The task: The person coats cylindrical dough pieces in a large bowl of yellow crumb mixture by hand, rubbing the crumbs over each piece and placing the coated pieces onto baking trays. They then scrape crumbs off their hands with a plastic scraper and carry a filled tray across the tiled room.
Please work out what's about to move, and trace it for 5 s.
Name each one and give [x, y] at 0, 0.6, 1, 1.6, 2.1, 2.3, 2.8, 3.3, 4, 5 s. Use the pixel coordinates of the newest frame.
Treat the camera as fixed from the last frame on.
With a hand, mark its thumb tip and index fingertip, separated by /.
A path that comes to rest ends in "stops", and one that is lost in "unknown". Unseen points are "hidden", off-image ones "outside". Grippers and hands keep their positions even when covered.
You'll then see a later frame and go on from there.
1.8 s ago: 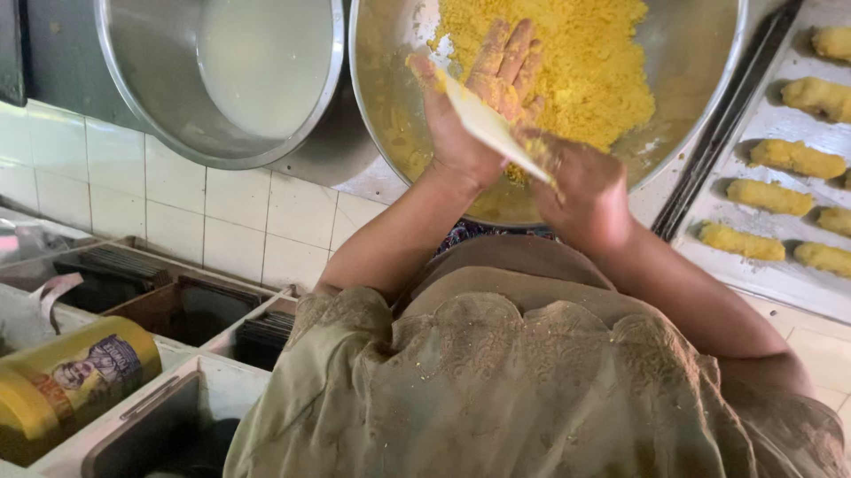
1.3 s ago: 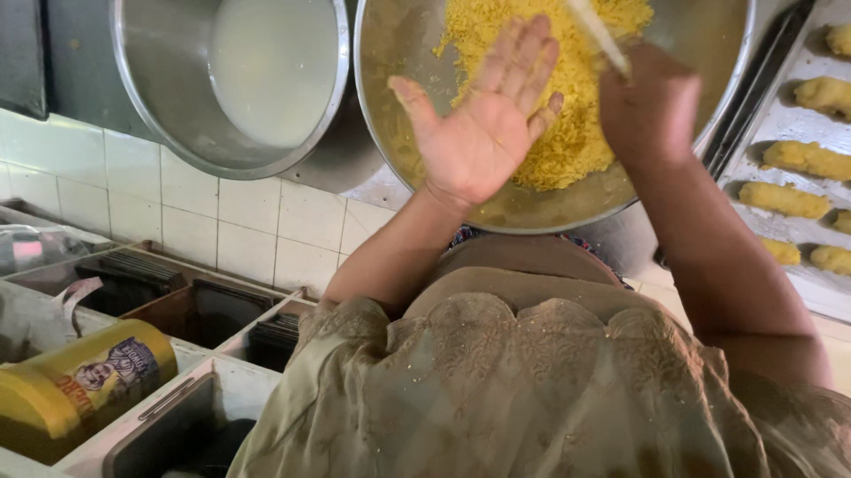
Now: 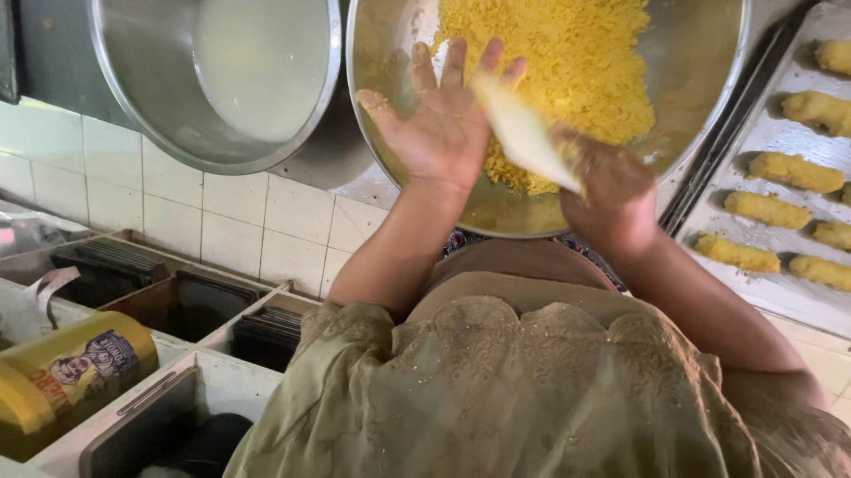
white plastic scraper: [527, 133] [583, 102] [631, 87] [578, 90] [553, 134] [552, 118] [577, 126] [578, 118] [573, 166] [570, 79]
left hand: [354, 95]/[422, 34] [431, 200]/[441, 53] [413, 163]/[429, 41] [481, 206]/[458, 66] [402, 101]/[461, 29] [437, 138]/[476, 43] [517, 184]/[507, 68] [519, 198]/[509, 63] [484, 63]/[545, 59] [560, 100]/[594, 106]
right hand: [581, 165]/[574, 140] [631, 138]/[617, 115] [641, 130]/[649, 113] [611, 121]/[621, 120] [604, 168]/[595, 142] [615, 147]/[598, 124] [608, 158]/[623, 157] [606, 151]/[621, 144] [616, 165]/[603, 142] [609, 109]/[617, 78]

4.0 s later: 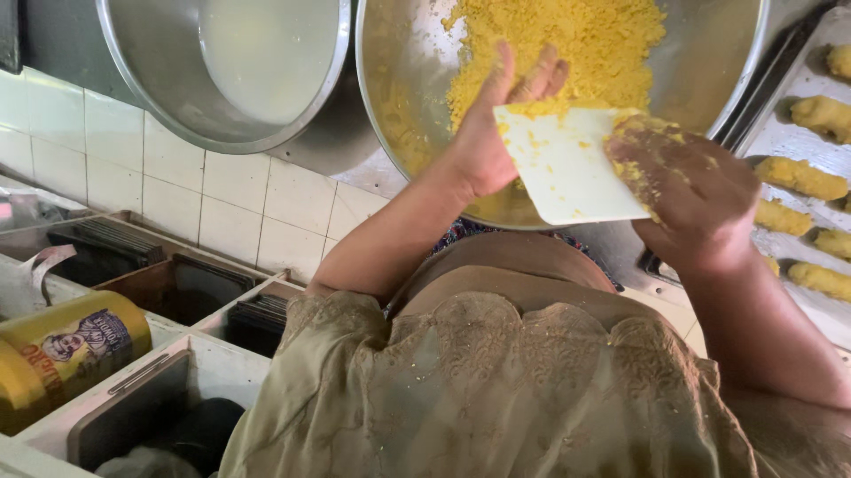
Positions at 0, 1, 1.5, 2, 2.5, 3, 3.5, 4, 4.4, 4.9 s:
white plastic scraper: [580, 165] [581, 76] [669, 67] [643, 76] [702, 71] [709, 73] [649, 112] [627, 87] [560, 102] [692, 37]
left hand: [494, 56]/[556, 55] [570, 97]/[602, 105] [587, 138]/[602, 74] [547, 36]/[553, 15] [535, 127]/[557, 110] [510, 117]/[515, 107] [534, 147]/[560, 114] [569, 157]/[592, 129] [579, 151]/[601, 124] [594, 153]/[631, 109]
right hand: [623, 165]/[612, 141] [619, 109]/[629, 77] [665, 91]/[665, 64] [645, 108]/[645, 85] [705, 101]/[718, 65] [709, 105]/[720, 85] [709, 125]/[689, 97] [675, 117]/[648, 92] [640, 92]/[621, 87] [707, 77]/[711, 49]

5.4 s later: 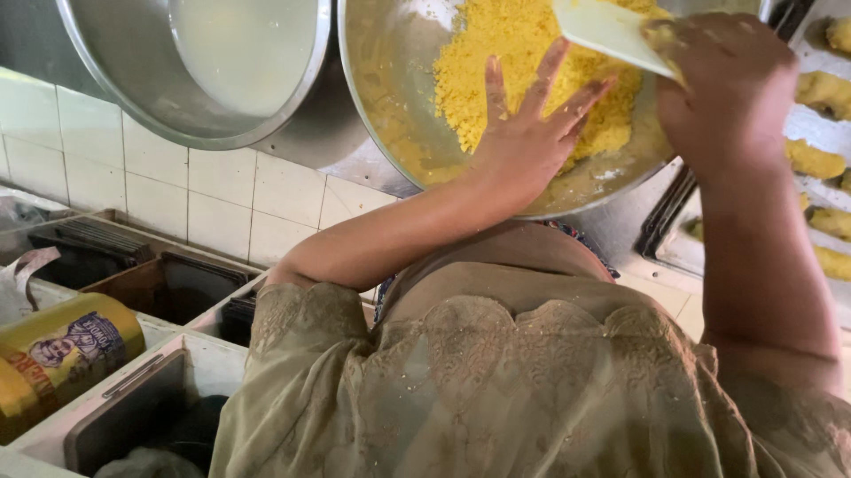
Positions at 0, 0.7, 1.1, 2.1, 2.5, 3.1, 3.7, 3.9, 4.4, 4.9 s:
white plastic scraper: [614, 33] [591, 73] [708, 28] [618, 107] [615, 81] [651, 55] [595, 92] [557, 128] [543, 115] [579, 96]
left hand: [563, 144]/[586, 106] [517, 145]/[536, 104] [562, 123]/[623, 90] [537, 116]/[565, 62] [567, 136]/[571, 55] [557, 126]/[552, 40] [542, 83]/outside [535, 80]/outside [526, 71]/outside [537, 78]/[457, 13]
right hand: [693, 79]/[658, 40] [681, 81]/[660, 73] [712, 84]/[706, 70] [691, 135]/[670, 106] [658, 122]/[645, 99] [659, 110]/[670, 88] [634, 132]/[627, 120] [614, 157]/[612, 132] [593, 151]/[586, 132] [622, 124]/[625, 115]

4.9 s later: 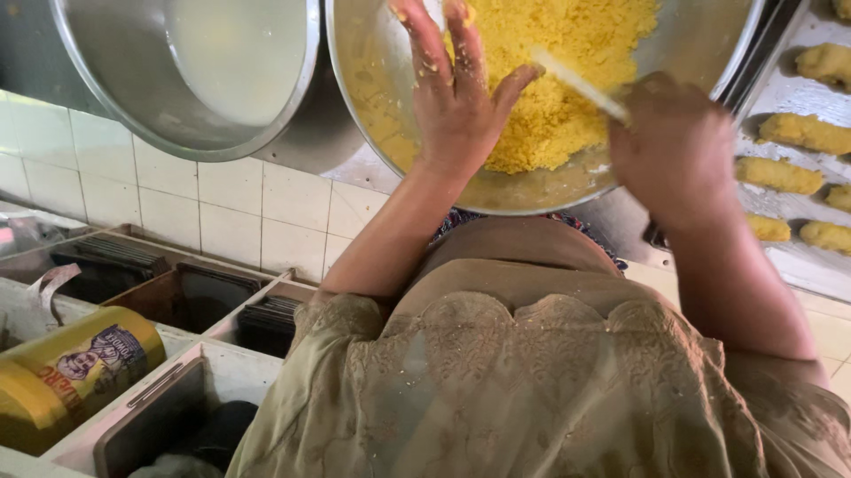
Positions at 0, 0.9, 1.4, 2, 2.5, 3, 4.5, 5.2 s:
white plastic scraper: [580, 86] [562, 111] [583, 132] [682, 48] [599, 76] [578, 89] [498, 32] [595, 49]
left hand: [536, 71]/[451, 10] [488, 37]/[523, 17] [481, 40]/[530, 21] [507, 46]/[489, 32] [569, 46]/[575, 12] [553, 73]/[550, 53] [477, 54]/[457, 3] [560, 89]/[544, 37]
right hand: [625, 113]/[627, 104] [636, 135]/[615, 105] [647, 135]/[624, 118] [680, 91]/[681, 57] [630, 99]/[650, 40] [631, 34]/[637, 10] [583, 73]/[598, 77] [696, 8]/[586, 5]

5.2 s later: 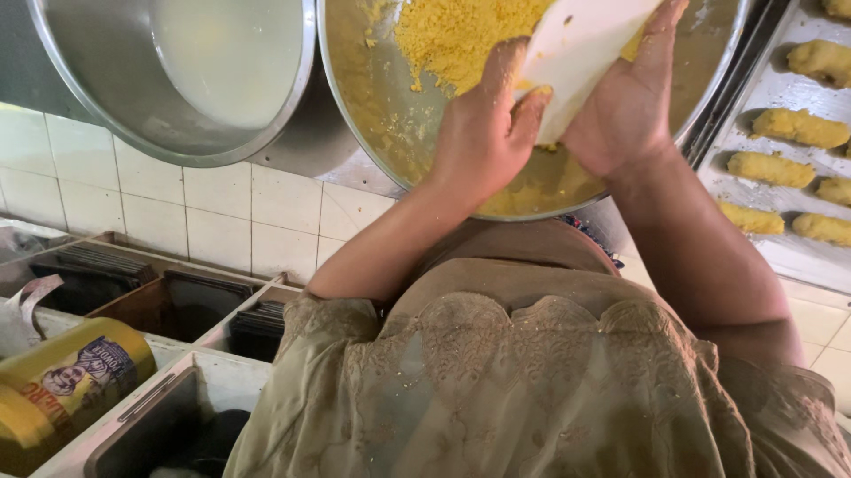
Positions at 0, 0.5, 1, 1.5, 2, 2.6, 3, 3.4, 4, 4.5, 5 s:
white plastic scraper: [580, 53] [521, 33] [472, 49] [530, 38] [510, 31] [518, 53] [527, 46] [546, 51] [520, 80] [485, 37] [557, 79]
left hand: [547, 93]/[530, 42] [507, 63]/[488, 13] [456, 54]/outside [508, 76]/[486, 24] [501, 47]/outside [506, 75]/[473, 32] [506, 93]/[482, 44] [517, 100]/[496, 52] [494, 118]/[472, 69] [475, 78]/[457, 24] [493, 111]/[502, 85]
right hand: [677, 13]/[570, 10] [659, 28]/[518, 25] [517, 125]/[546, 21] [536, 124]/[509, 72] [546, 128]/[534, 30] [697, 4]/outside outside [775, 11]/outside outside outside [616, 31]/[539, 19]

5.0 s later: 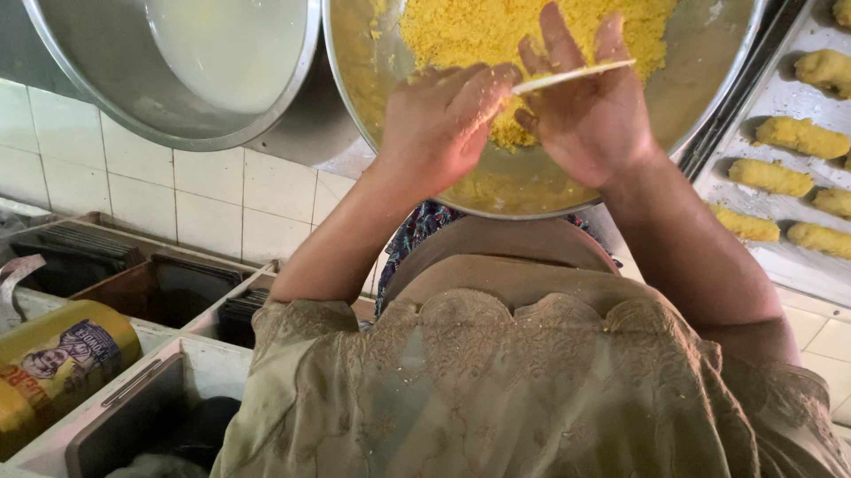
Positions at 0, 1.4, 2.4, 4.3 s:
white plastic scraper: [565, 76] [538, 46] [536, 52] hidden
left hand: [498, 105]/[509, 79] [479, 94]/[478, 60] [485, 88]/[486, 42] unknown
right hand: [627, 29]/[548, 14] [546, 143]/[489, 98] [552, 128]/[508, 117] [570, 104]/[522, 47]

